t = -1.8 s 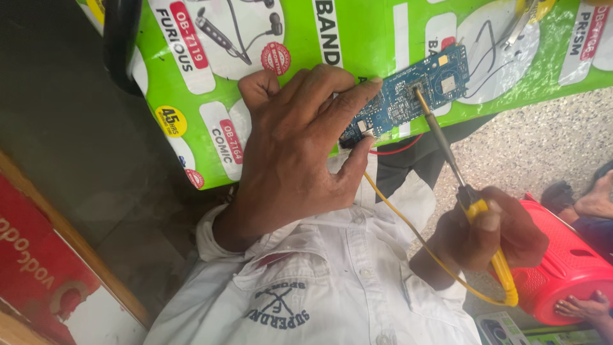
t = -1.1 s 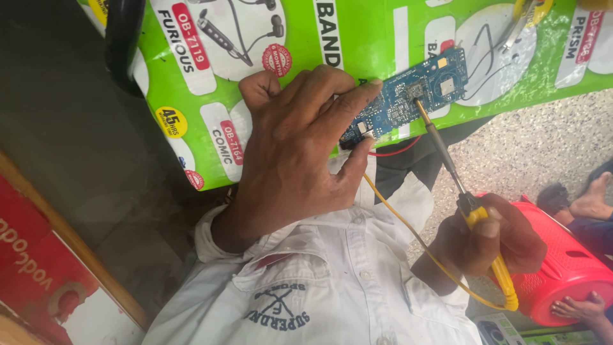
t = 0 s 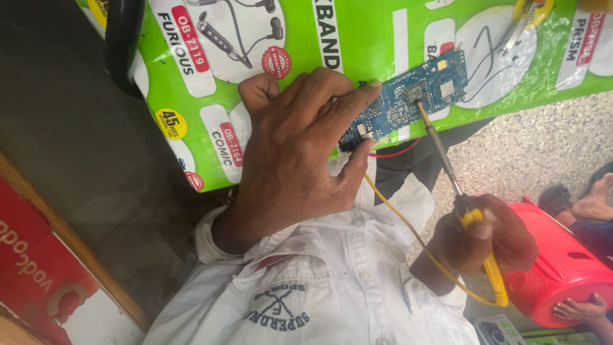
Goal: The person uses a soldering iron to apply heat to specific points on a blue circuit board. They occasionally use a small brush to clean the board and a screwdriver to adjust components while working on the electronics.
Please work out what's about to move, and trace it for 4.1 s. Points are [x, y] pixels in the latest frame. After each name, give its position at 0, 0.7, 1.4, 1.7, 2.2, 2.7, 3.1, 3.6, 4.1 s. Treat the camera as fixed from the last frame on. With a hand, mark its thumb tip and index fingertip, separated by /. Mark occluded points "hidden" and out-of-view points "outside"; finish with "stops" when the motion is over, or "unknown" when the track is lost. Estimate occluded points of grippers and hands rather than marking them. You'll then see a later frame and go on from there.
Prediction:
right hand: [484, 219]/[480, 210] [483, 219]/[484, 227] [504, 231]/[508, 221] [497, 222]/[491, 209] [501, 224]/[502, 212] [496, 218]/[493, 206] [498, 212]/[498, 208] [502, 224]/[509, 214] [492, 217]/[492, 205]

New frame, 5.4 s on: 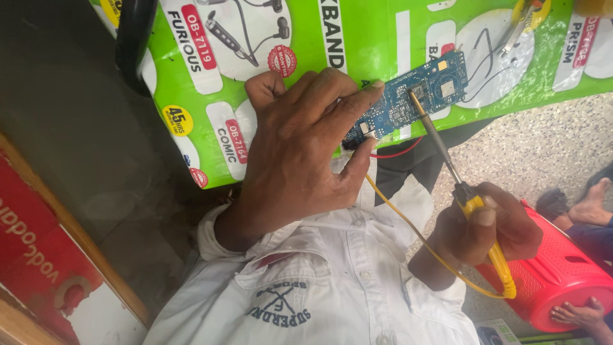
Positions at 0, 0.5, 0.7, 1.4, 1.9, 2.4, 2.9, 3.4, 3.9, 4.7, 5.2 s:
right hand: [495, 213]/[494, 205] [494, 218]/[490, 205] [494, 220]/[496, 210] [491, 213]/[487, 200] [486, 212]/[484, 199] [497, 226]/[491, 209] [489, 218]/[491, 206] [488, 218]/[491, 211] [491, 222]/[488, 211] [490, 222]/[488, 207] [488, 218]/[477, 208]

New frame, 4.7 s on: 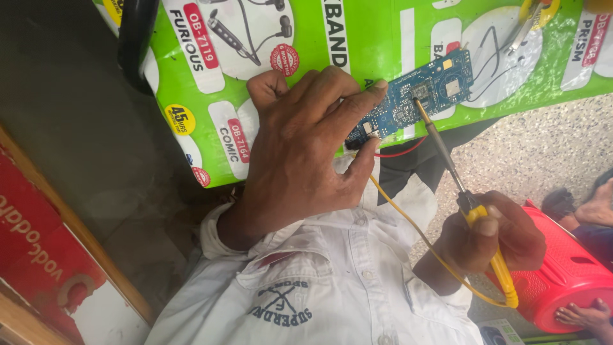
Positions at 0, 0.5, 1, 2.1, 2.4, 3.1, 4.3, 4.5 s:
yellow-handled soldering iron: [469, 203] [469, 206] [475, 208] [482, 201] [482, 205] [464, 210] stops
right hand: [496, 222]/[493, 207] [493, 219]/[482, 208] [503, 221]/[511, 218] [518, 216]/[519, 214] [515, 215]/[521, 211] [468, 222]/[481, 213] [493, 231]/[498, 225] [481, 219]/[481, 223]

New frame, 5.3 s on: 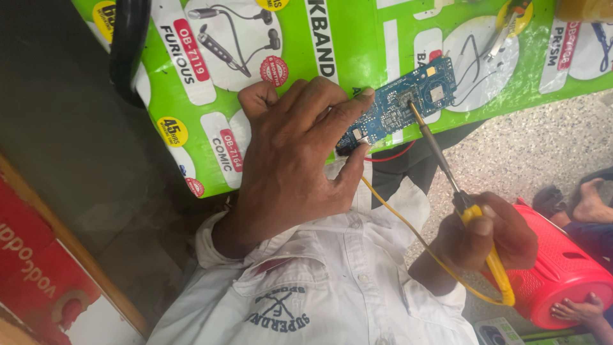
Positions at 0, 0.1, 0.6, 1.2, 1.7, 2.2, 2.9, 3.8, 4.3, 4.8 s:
yellow-handled soldering iron: [465, 204] [465, 207] [457, 209] [460, 205] [461, 203] [505, 191] outside [494, 148] [397, 146] [276, 57]
blue circuit board: [397, 105] [396, 106] [397, 106] [398, 106] [397, 105] [389, 104] [389, 71] [384, 75] [384, 75] [386, 80]
left hand: [361, 150]/[370, 99] [360, 148]/[370, 100] [361, 149]/[370, 98] [362, 147]/[371, 95] [363, 148]/[372, 95] [356, 145]/[362, 95] [345, 87]/[329, 46] [380, 184]/[362, 138] [390, 224]/[393, 191] [341, 116]/[299, 105]
right hand: [482, 226]/[477, 210] [492, 231]/[495, 221] [492, 217]/[488, 202] [460, 204]/[439, 211] [488, 220]/[467, 208] [525, 222]/[519, 230] [487, 38]/[548, 43] [476, 145]/[491, 162] [365, 175]/[382, 179] outside

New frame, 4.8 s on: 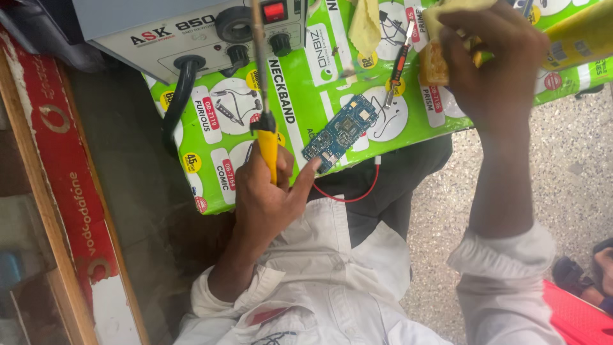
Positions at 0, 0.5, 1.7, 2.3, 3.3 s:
yellow-handled soldering iron: [265, 127] [301, 131] [329, 144] [326, 143] [321, 139]
blue circuit board: [339, 134] [344, 137] [352, 156] stops
small yellow cleaning cloth: [364, 26] [412, 22] [358, 137] [369, 133] [356, 146]
left hand: [314, 164]/[283, 159] [343, 176]/[296, 144] [332, 185]/[314, 156] [331, 184]/[311, 158] [328, 181]/[308, 159]
right hand: [456, 41]/[449, 32] [448, 58]/[477, 33] [377, 167]/[374, 150] [394, 158]/[396, 148] [374, 177]/[366, 158]

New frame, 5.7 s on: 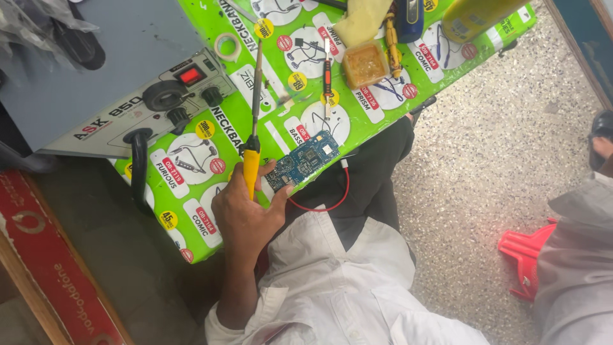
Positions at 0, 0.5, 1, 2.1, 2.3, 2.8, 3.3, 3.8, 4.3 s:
yellow-handled soldering iron: [253, 146] [253, 144] [259, 141] [298, 151] [300, 152] [297, 157] [296, 158] [289, 163] [289, 161]
blue circuit board: [302, 162] [302, 160] [305, 159] [322, 163] [324, 163] [319, 168] stops
small yellow cleaning cloth: hidden hidden hidden [341, 156] [329, 172] [334, 165] [329, 168] [386, 186] [348, 158]
left hand: [288, 187]/[259, 167] [289, 186]/[261, 169] [292, 185]/[269, 163] [311, 191]/[284, 173] [314, 194]/[286, 177] [312, 196]/[284, 177] [309, 196]/[285, 181] [308, 199]/[282, 185] [308, 200]/[281, 184]

